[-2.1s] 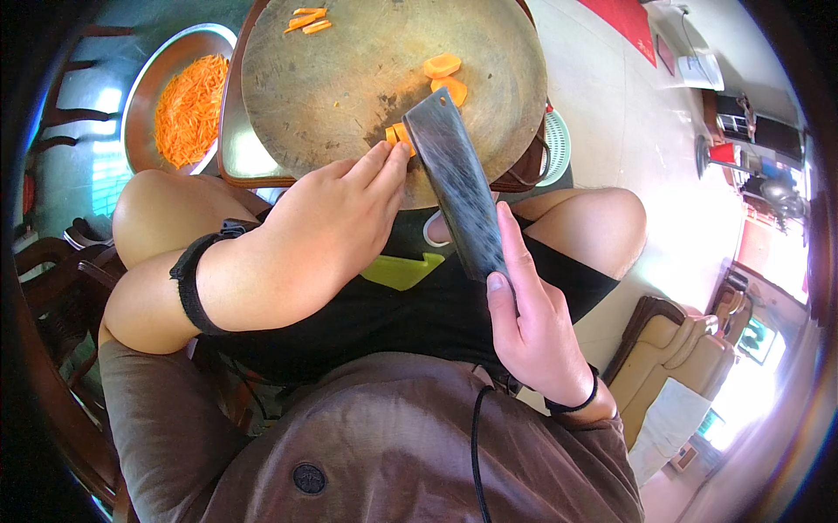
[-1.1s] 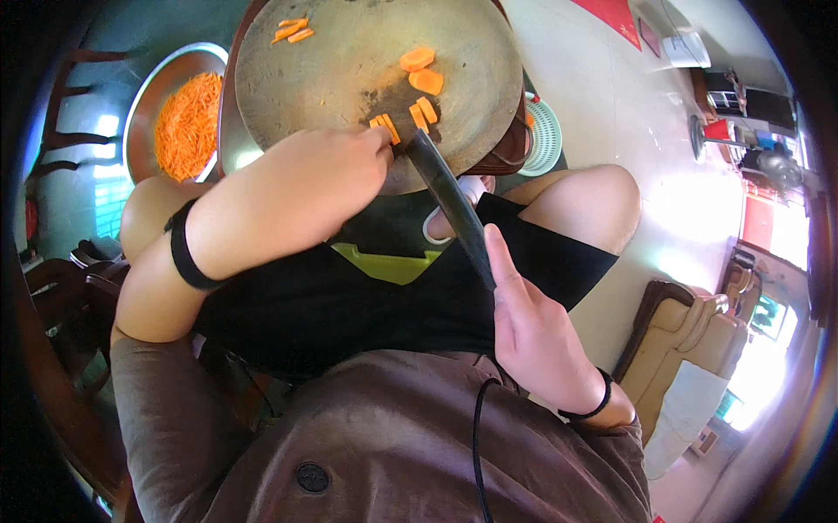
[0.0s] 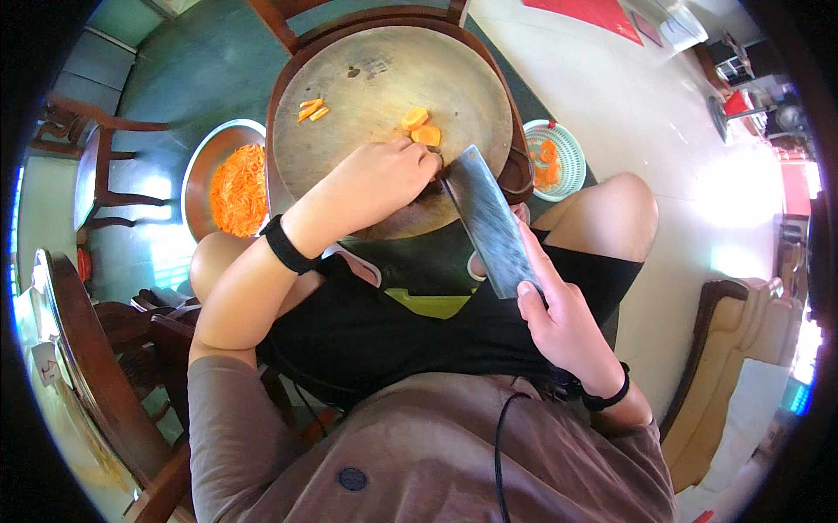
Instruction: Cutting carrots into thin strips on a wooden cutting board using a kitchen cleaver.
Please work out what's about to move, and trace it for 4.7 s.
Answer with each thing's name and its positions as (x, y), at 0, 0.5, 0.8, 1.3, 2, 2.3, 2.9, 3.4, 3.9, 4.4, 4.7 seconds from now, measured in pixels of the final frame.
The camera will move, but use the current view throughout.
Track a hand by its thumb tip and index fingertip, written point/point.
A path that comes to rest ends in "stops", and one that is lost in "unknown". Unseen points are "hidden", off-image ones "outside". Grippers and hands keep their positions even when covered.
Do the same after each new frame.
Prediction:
steel kitchen cleaver: (492, 225) (490, 219) (491, 220) (492, 220) (476, 214) (438, 214) (429, 216) (441, 231) (497, 219) (494, 218) (490, 218)
short carrot stick: (388, 188) (388, 188) (388, 188) (388, 188) (388, 188) (388, 188) (383, 190) (389, 190) (407, 201) (412, 208) (405, 200)
left hand: (411, 181)/(423, 164) (399, 178)/(402, 164) (401, 169)/(412, 151) (341, 123)/(346, 104) (368, 233)/(380, 211) (374, 264)/(386, 221) (370, 256)/(385, 216) (373, 251)/(382, 218) (380, 195)/(382, 188) (393, 205)/(404, 194) (398, 201)/(407, 189)
right hand: (525, 291)/(525, 224) (524, 287)/(524, 221) (524, 284)/(525, 222) (527, 282)/(528, 222) (519, 280)/(517, 210) (495, 290)/(477, 214) (494, 299)/(462, 222) (512, 329)/(473, 252) (534, 291)/(536, 219) (530, 287)/(532, 223) (527, 287)/(529, 219)

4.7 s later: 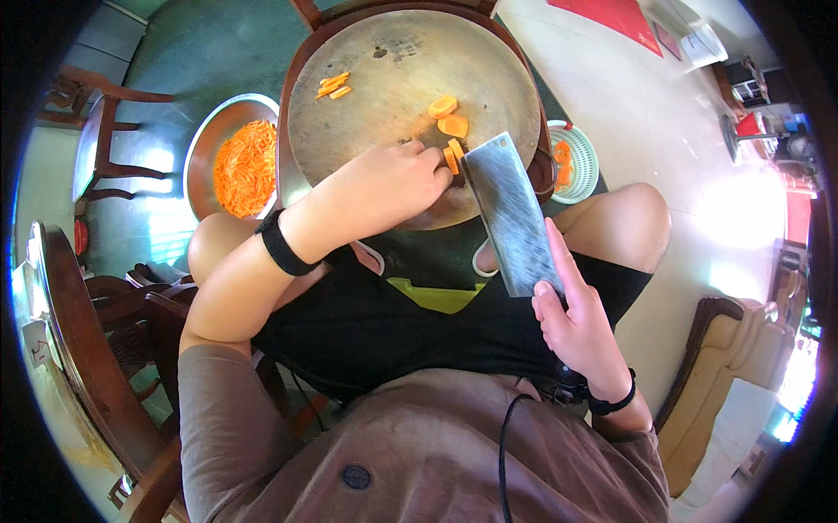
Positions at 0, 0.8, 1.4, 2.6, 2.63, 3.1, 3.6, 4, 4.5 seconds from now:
steel kitchen cleaver: (512, 217) (513, 213) (510, 212) (520, 209) (521, 209) (513, 209) (494, 208) (485, 204) (476, 204)
short carrot stick: (424, 191) (407, 168) hidden hidden hidden hidden hidden hidden hidden
short carrot stick: (450, 161) (450, 161) (450, 161) (453, 166) (453, 166) (426, 179) (426, 168) stops
left hand: (416, 191)/(426, 179) (337, 83)/(337, 76) (405, 182)/(400, 169) (430, 165)/(444, 157) (431, 166)/(445, 158) (416, 176)/(418, 168) (396, 251)/(418, 203) (398, 241)/(424, 192) (394, 239)/(422, 188)
right hand: (544, 291)/(551, 222) (542, 287)/(552, 221) (541, 283)/(550, 219) (545, 282)/(556, 218) (544, 281)/(556, 218) (541, 282)/(551, 216) (531, 283)/(533, 214) (526, 281)/(522, 209) (522, 285)/(515, 206)

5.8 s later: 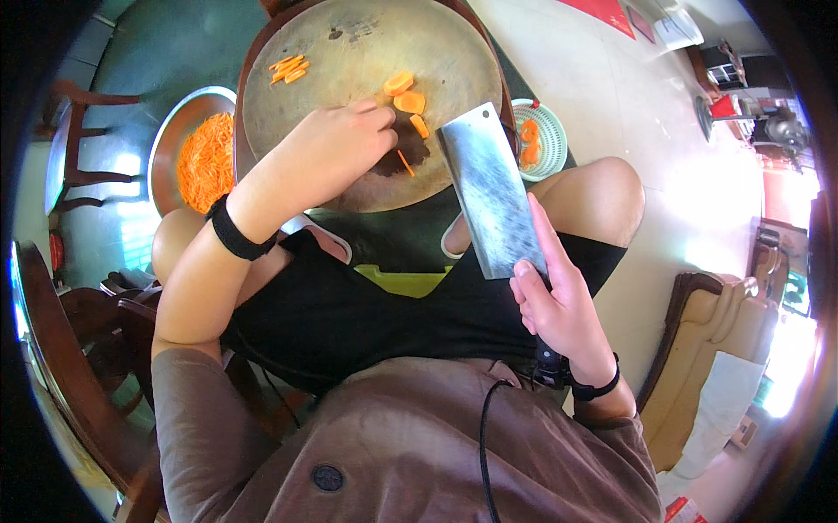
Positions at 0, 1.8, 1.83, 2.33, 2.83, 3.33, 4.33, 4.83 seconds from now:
steel kitchen cleaver: (494, 195) (489, 189) (489, 188) (493, 185) (486, 183) (471, 184) (400, 175) (429, 208)
short carrot stick: (419, 126) (419, 126) (419, 126) (410, 136) (387, 140) stops
left hand: (369, 155)/(378, 144) (289, 68)/(290, 64) (300, 72)/(305, 65) (389, 142)/(400, 130) (366, 143)/(371, 129) (328, 182)/(353, 161) (336, 225)/(358, 173) (327, 205)/(355, 174)
right hand: (525, 269)/(533, 199) (522, 259)/(529, 192) (522, 258)/(529, 191) (520, 255)/(528, 189) (517, 252)/(524, 186) (510, 258)/(514, 187) (464, 279)/(433, 191) (494, 308)/(464, 229)

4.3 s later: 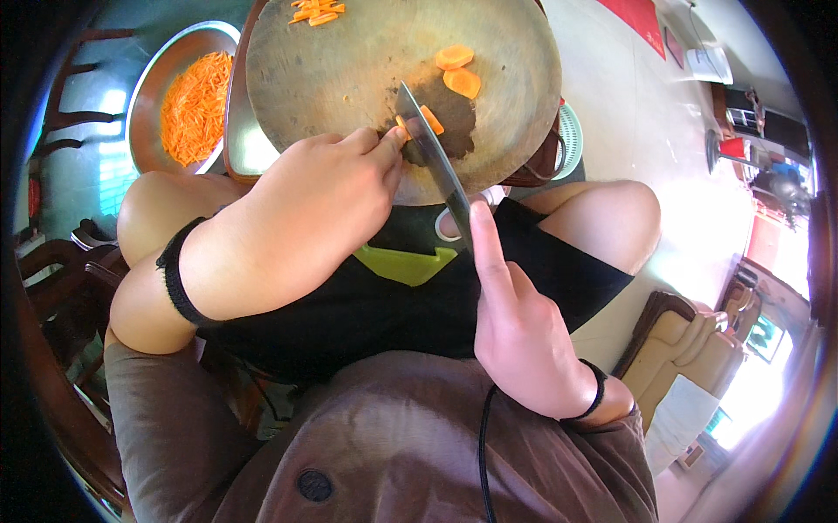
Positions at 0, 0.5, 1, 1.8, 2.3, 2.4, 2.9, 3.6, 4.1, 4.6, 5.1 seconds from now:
steel kitchen cleaver: (439, 167) (461, 211) (522, 194) (510, 191) (519, 185) (518, 182) (494, 174) (465, 163) (481, 199) (533, 196) (530, 193)
short carrot stick: (431, 120) (431, 120) (431, 120) (431, 120) (430, 122) (435, 127) (422, 125) (422, 127) (420, 128) (459, 133) hidden
short carrot stick: (403, 128) (399, 129) (433, 153) hidden hidden hidden hidden hidden hidden hidden hidden
left hand: (348, 214)/(384, 153) (340, 187)/(379, 153) (394, 136)/(397, 126) outside (400, 119)/(421, 108) (405, 129)/(430, 118) (370, 213)/(410, 154) (376, 206)/(407, 150) (368, 204)/(396, 149) (417, 127)/(421, 112) (446, 138)/(443, 124)
right hand: (487, 296)/(481, 200) (509, 327)/(502, 246) (540, 280)/(562, 205) (533, 274)/(555, 201) (533, 268)/(556, 198) (532, 268)/(555, 197) (523, 271)/(541, 188) (524, 283)/(508, 194) (537, 315)/(523, 240) (550, 280)/(569, 208) (543, 274)/(565, 204)

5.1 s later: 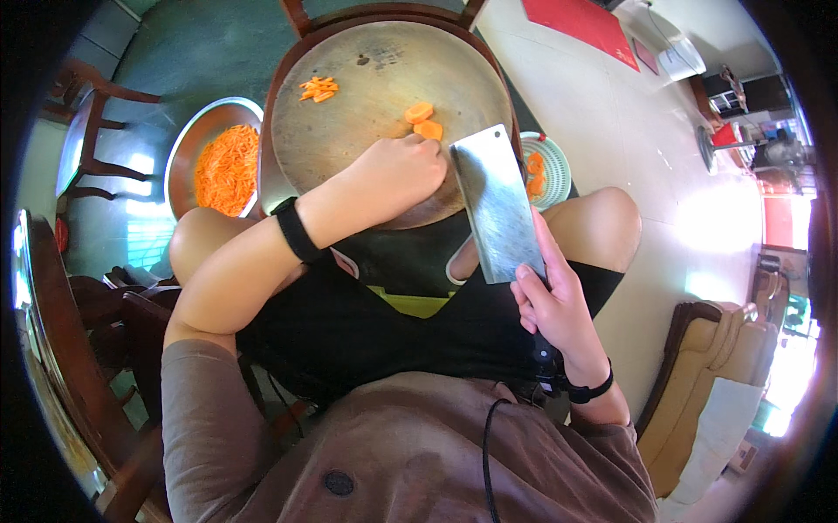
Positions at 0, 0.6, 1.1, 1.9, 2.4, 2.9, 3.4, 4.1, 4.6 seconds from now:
steel kitchen cleaver: (498, 208) (495, 204) (494, 197) (463, 191) (459, 186) (461, 181) (453, 187) (464, 215) (455, 198)
thick oval carrot slice: (428, 129) (428, 129) (432, 134) (406, 158) (409, 159) (411, 165) stops
left hand: (426, 178)/(423, 167) (309, 76)/(306, 74) (415, 134)/(427, 124) (377, 214)/(400, 168) (381, 193)/(405, 157) (386, 210)/(405, 179) (388, 213)/(405, 179) (389, 222)/(405, 187) (390, 221)/(407, 180)
right hand: (521, 273)/(531, 212) (522, 266)/(530, 209) (518, 259)/(526, 203) (500, 262)/(500, 198) (500, 259)/(497, 192) (511, 259)/(497, 190) (509, 267)/(488, 196) (522, 303)/(489, 232) (513, 286)/(489, 209)

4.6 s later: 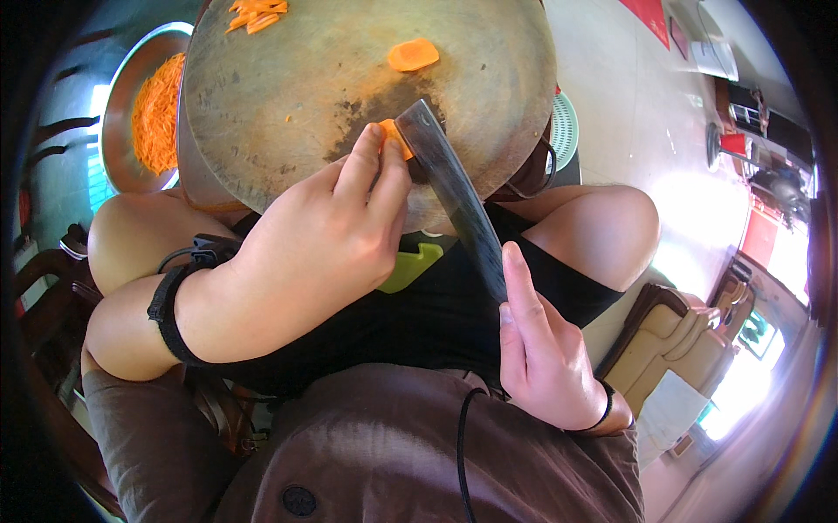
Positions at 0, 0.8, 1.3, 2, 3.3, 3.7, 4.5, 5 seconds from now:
steel kitchen cleaver: (456, 199) (467, 207) (450, 196) (441, 197) (549, 206) (541, 204) (508, 205) (476, 192)
thick oval carrot slice: (395, 139) (390, 138) (389, 136) (383, 131) (391, 143) (392, 143) (393, 143) (393, 156)
thin carrot strip: hidden (407, 122) (407, 122) (407, 122) (407, 122) (442, 159) (403, 108) (403, 108)
left hand: (356, 222)/(386, 161) (360, 224)/(386, 165) (360, 223)/(383, 167) (358, 221)/(380, 173) (417, 104)/(445, 88) (425, 149)/(445, 130) (332, 179)/(368, 150) (338, 192)/(374, 148)
right hand: (508, 326)/(507, 244) (511, 339)/(507, 262) (503, 327)/(495, 244) (497, 337)/(477, 256) (549, 289)/(586, 210) (543, 286)/(575, 210) (520, 298)/(554, 223) (507, 289)/(534, 211)

